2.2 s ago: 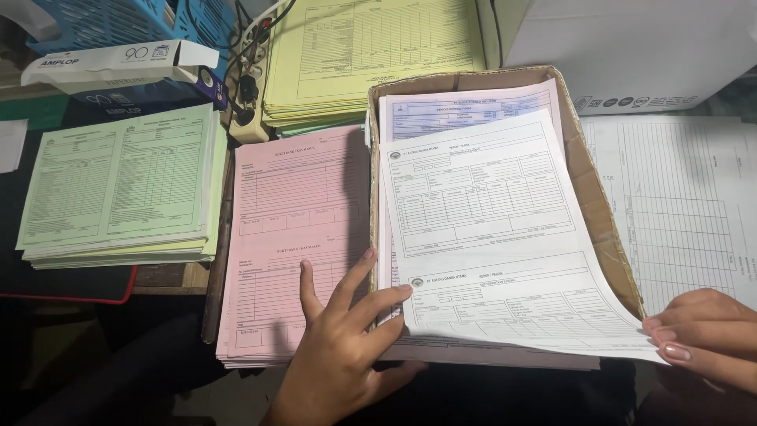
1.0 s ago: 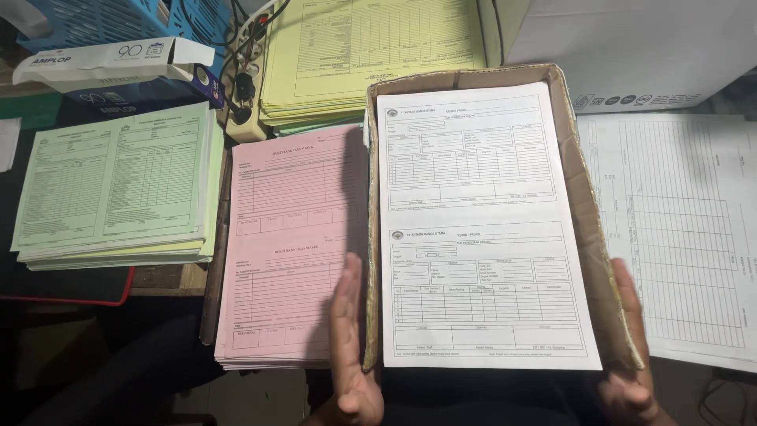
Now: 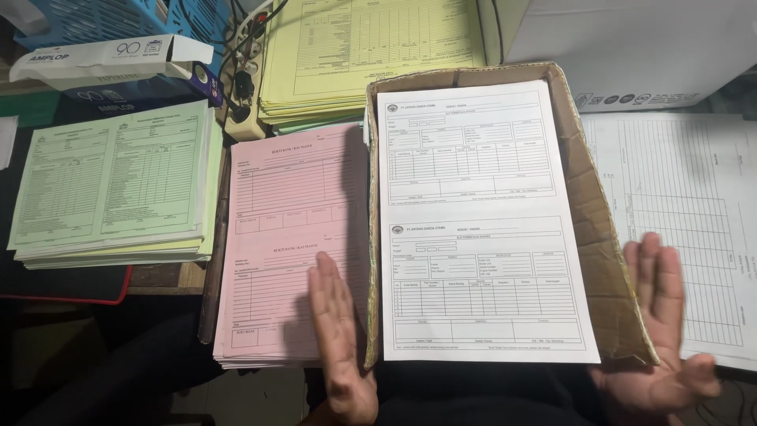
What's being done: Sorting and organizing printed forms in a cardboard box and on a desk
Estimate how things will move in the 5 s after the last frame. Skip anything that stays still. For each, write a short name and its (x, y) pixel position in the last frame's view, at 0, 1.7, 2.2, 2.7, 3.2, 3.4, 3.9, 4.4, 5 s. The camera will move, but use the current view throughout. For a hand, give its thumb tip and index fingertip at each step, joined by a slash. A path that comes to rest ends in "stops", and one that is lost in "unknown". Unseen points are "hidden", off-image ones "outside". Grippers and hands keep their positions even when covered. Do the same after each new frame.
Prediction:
pink receipt form: (295, 237) (300, 236) (301, 238) (453, 223) (461, 223) (430, 225) (430, 225) (430, 225) hidden
white landscape table form: (686, 219) (686, 219) (686, 224) (666, 220) (620, 211) (614, 208) (528, 225) (499, 235) (489, 224)
left hand: (355, 387)/(327, 271) (310, 351)/(310, 345) (244, 298)/(226, 294) (479, 377)/(498, 357) (528, 379)/(514, 381) (563, 395)/(525, 395) (488, 389)/(484, 357) (393, 333)/(423, 340) (385, 331)/(406, 324)
right hand: (717, 363)/(671, 250) (715, 355)/(699, 332) (705, 357)/(668, 321) unknown

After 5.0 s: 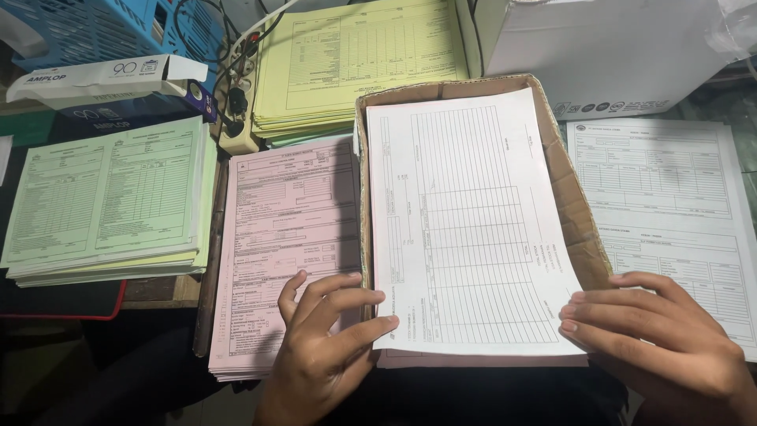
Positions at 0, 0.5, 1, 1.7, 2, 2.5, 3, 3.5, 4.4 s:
pink densely printed form: (291, 243) (291, 243) (291, 243) (291, 243) (291, 243) (291, 243) (291, 243) (293, 241) (285, 225)
left hand: (374, 336)/(393, 327) (371, 371)/(347, 254) (434, 395)/(377, 270) (403, 395)/(346, 255) (361, 364)/(344, 252) (319, 367)/(320, 327) (313, 373)/(314, 346) (298, 345)/(298, 333) (249, 310)/(236, 306)
right hand: (595, 344)/(564, 329) (656, 315)/(582, 227) (567, 390)/(582, 248) (659, 361)/(620, 229) (655, 311)/(618, 234) (645, 347)/(631, 306) (667, 357)/(639, 332) (679, 326)/(672, 311) (651, 334)/(641, 317)

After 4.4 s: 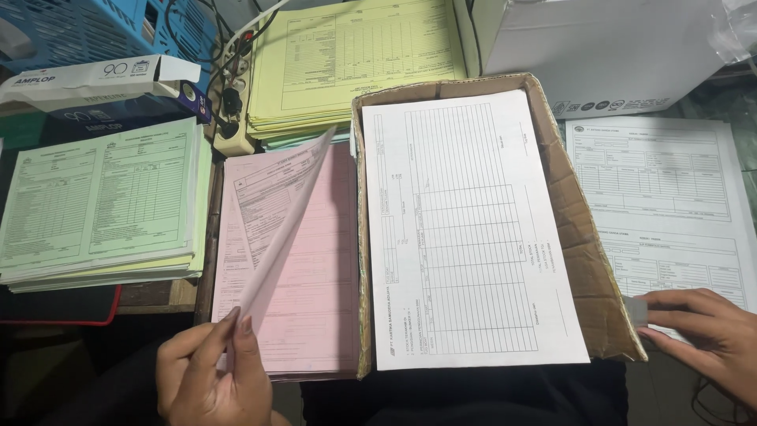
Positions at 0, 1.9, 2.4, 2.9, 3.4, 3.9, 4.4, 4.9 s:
pink densely printed form: (278, 231) (432, 229) (386, 245) (386, 245) (386, 245) hidden hidden hidden
white two-part printed form: (662, 222) (569, 225) (486, 228) (488, 247) (479, 255) (466, 226) stops
left hand: (243, 316)/(230, 313) (508, 379)/(488, 355) (455, 352)/(465, 348) (426, 380)/(386, 364) (416, 364)/(403, 355) (369, 406)/(350, 346) (403, 390)/(360, 292) (437, 371)/(360, 301)
right hand: (649, 334)/(639, 317) (632, 394)/(615, 372) (595, 378)/(551, 333) (654, 386)/(639, 321) (633, 390)/(598, 340) (628, 408)/(576, 317) (597, 390)/(598, 280) (530, 372)/(601, 285)

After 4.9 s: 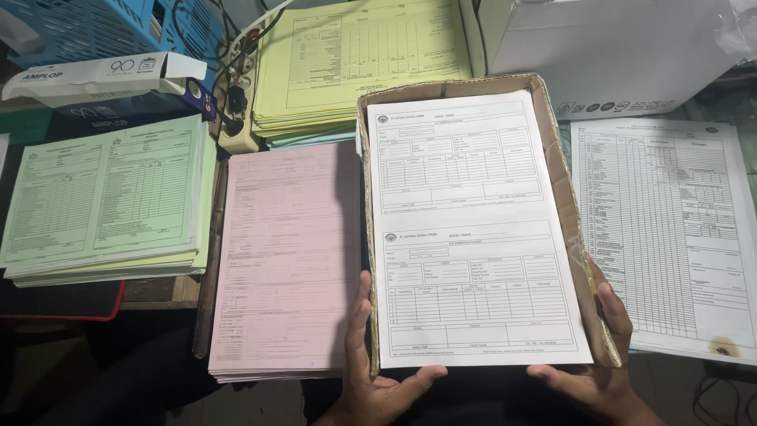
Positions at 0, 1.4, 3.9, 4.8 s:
pink faintly printed form: (289, 252) (289, 252) (437, 222) (395, 318)
stained white checklist form: (669, 231) (667, 220) (580, 193) (474, 207)
left hand: (440, 373)/(363, 302) (292, 360)/(296, 325) (503, 348)/(514, 327) (494, 348)/(488, 333)
right hand: (534, 375)/(607, 288) (688, 328)/(675, 313) (677, 359)/(647, 284) (502, 344)/(473, 301)

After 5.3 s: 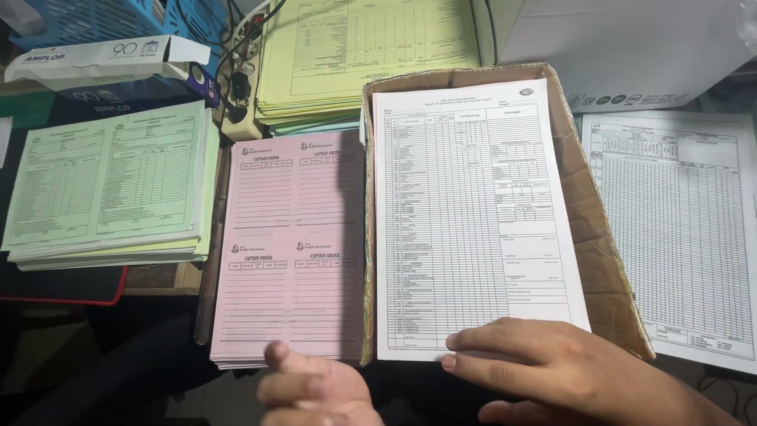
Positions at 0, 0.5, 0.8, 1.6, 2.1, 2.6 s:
left hand: (324, 399)/(344, 397) (356, 316)/(348, 265) (373, 325)/(364, 234) (426, 370)/(404, 275) (422, 391)/(410, 281) (350, 383)/(338, 293)
right hand: (483, 410)/(446, 353) (589, 364)/(608, 285) (617, 282)/(600, 194) (688, 399)/(687, 238) (650, 367)/(640, 320) (693, 351)/(674, 330)

